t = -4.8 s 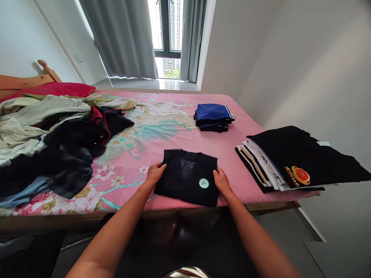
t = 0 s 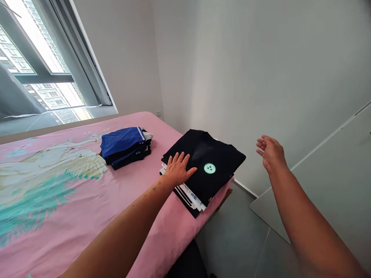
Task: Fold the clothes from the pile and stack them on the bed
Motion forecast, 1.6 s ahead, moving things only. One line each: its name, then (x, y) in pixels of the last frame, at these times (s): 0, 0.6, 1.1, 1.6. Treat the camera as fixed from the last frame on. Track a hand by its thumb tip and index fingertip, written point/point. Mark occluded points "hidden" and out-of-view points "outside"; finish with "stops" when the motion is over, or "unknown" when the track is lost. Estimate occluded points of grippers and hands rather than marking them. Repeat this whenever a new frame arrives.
left hand: (196, 168)/(189, 155) (121, 214)/(124, 204) outside outside
right hand: (261, 136)/(255, 135) (182, 155)/(183, 144) unknown

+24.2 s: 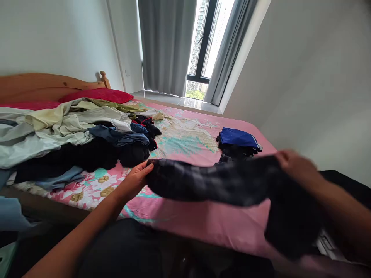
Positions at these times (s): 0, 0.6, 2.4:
dark plaid garment: (238, 184) (213, 172) (209, 177)
left hand: (156, 167)/(160, 164) (187, 192)/(187, 191) (182, 197)/(184, 187)

